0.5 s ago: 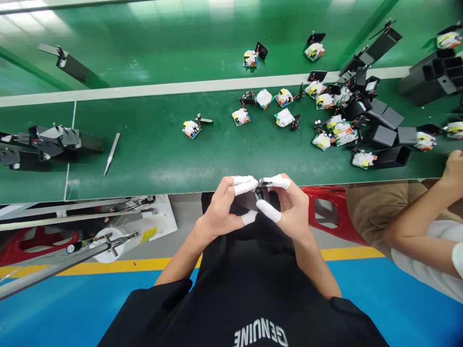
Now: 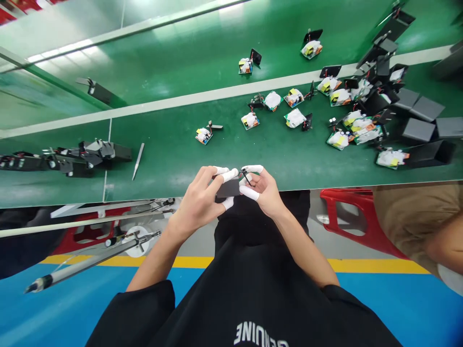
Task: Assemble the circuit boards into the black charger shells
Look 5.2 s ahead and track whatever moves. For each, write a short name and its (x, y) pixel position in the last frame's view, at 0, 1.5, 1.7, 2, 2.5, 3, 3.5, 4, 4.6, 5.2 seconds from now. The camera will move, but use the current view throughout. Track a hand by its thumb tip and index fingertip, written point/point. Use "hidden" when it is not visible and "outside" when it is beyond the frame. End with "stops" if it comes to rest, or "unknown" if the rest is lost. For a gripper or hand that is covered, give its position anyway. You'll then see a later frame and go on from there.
black charger shell: (229, 188) (283, 202) (261, 167) (234, 126) (181, 46) (163, 74) (169, 120) (190, 190) (251, 130) (237, 128)
circuit board with black plug cap: (243, 177) hidden hidden hidden (267, 95) (242, 102) (223, 107) (250, 164) (300, 163) (290, 163)
circuit board with black plug cap: (246, 66) (246, 66) (246, 66) (246, 66) (246, 66) (165, 72) (178, 119) (184, 133) stops
circuit board with black plug cap: (312, 49) (312, 49) (312, 49) (312, 49) (253, 57) (223, 62) (218, 110) (226, 115) stops
circuit board with black plug cap: (394, 16) (394, 16) (394, 16) (394, 16) (394, 16) (394, 16) (394, 16) (394, 16) (394, 16) (296, 81)
left hand: (222, 192)/(233, 178) (294, 224)/(303, 188) unknown

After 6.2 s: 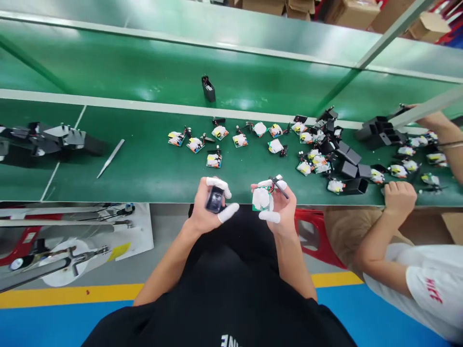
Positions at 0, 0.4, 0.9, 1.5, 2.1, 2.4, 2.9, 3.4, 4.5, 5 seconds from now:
black charger shell: (215, 200) (226, 221) (237, 221) (242, 223) (242, 222) (241, 221) (241, 220) (244, 218) (255, 199) (251, 199)
circuit board with black plug cap: (262, 200) (257, 226) (263, 232) (258, 227) (254, 224) (253, 222) (252, 220) (251, 219) hidden (252, 189)
left hand: (234, 202)/(220, 187) (240, 248)/(225, 211) (245, 246)/(239, 205) (252, 246)/(252, 206) (252, 244)/(251, 205) (252, 241)/(251, 204) (252, 240)/(250, 204) (252, 246)/(251, 205) (247, 213)/(241, 192) (245, 208)/(244, 194)
right hand: (255, 214)/(268, 188) (261, 258)/(263, 208) (259, 276)/(270, 218) (246, 252)/(268, 217) (241, 246)/(264, 215) (239, 247)/(261, 211) (239, 242)/(260, 210) (234, 238)/(255, 207) (264, 200)/(259, 194) (250, 211)/(258, 195)

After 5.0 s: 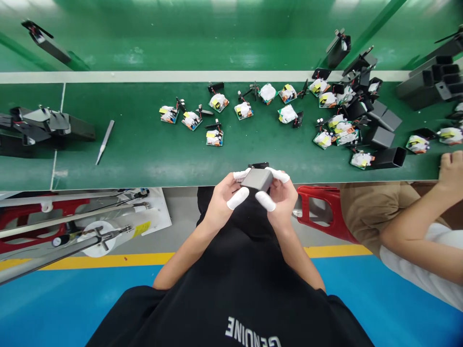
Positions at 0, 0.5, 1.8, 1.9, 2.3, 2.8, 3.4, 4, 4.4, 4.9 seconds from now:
black charger shell: (258, 179) (235, 189) (244, 204) (244, 205) (233, 198) (217, 205) (221, 200) (224, 201) (227, 202) (231, 210)
circuit board with black plug cap: (259, 168) (247, 174) (270, 216) (271, 215) (253, 204) (229, 216) (227, 207) (229, 205) (235, 207) (248, 224)
left hand: (251, 191)/(249, 174) (232, 195)/(241, 179) (238, 225)/(241, 187) (234, 226)/(240, 188) (219, 224)/(227, 178) (213, 243)/(223, 183) (215, 225)/(223, 177) (219, 227)/(229, 184) (223, 230)/(235, 186) (217, 255)/(233, 195)
right hand: (257, 193)/(266, 175) (248, 179)/(239, 176) (267, 258)/(286, 201) (265, 253)/(289, 199) (246, 242)/(272, 185) (221, 251)/(240, 201) (218, 240)/(232, 195) (218, 239)/(233, 193) (221, 241)/(234, 193) (249, 271)/(269, 201)

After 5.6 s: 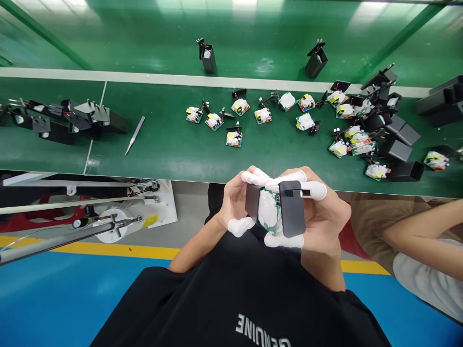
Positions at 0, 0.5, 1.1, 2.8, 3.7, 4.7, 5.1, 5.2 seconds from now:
circuit board with black plug cap: (270, 209) (267, 209) (267, 204) (280, 224) (262, 214) (261, 202) stops
left hand: (254, 235)/(257, 190) (255, 232)/(257, 190) (256, 227)/(256, 190) (235, 244)/(258, 185) (253, 233)/(256, 193) (253, 224)/(254, 186) stops
right hand: (260, 243)/(281, 195) (259, 241)/(277, 195) (257, 235)/(276, 189) (271, 263)/(286, 200) (252, 244)/(274, 200) (259, 229)/(285, 184) (260, 224)/(285, 181) (258, 225)/(285, 181)

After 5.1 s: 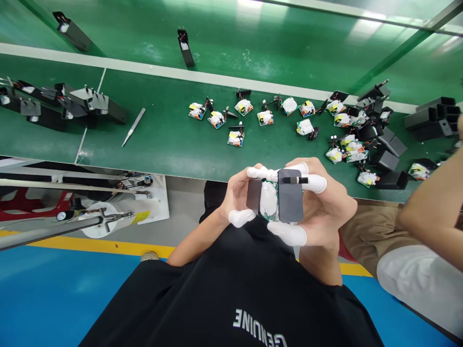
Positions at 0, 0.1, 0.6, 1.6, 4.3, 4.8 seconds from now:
black charger shell: (255, 195) (255, 194) (254, 193) (249, 193) (262, 184) (262, 188)
left hand: (257, 221)/(261, 183) (257, 222)/(261, 185) (259, 218)/(263, 181) (265, 221)/(265, 183) (269, 194)/(273, 171) (267, 214)/(271, 180)
right hand: (264, 221)/(298, 180) (263, 223)/(298, 180) (264, 222)/(293, 180) (268, 223)/(281, 184) unknown

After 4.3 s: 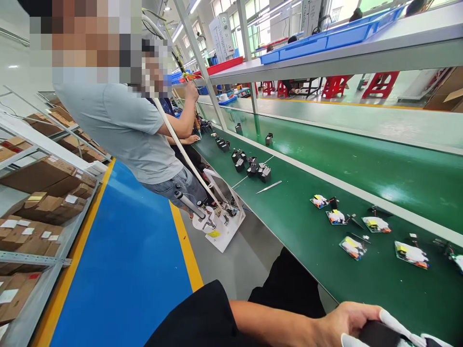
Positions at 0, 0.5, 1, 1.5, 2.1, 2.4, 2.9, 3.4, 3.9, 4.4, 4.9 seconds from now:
black charger shell: (378, 335) (381, 343) (424, 322) outside outside outside outside outside outside outside outside
left hand: outside/(407, 336) outside/(402, 346) (423, 343)/(437, 311) outside outside outside outside outside outside outside outside

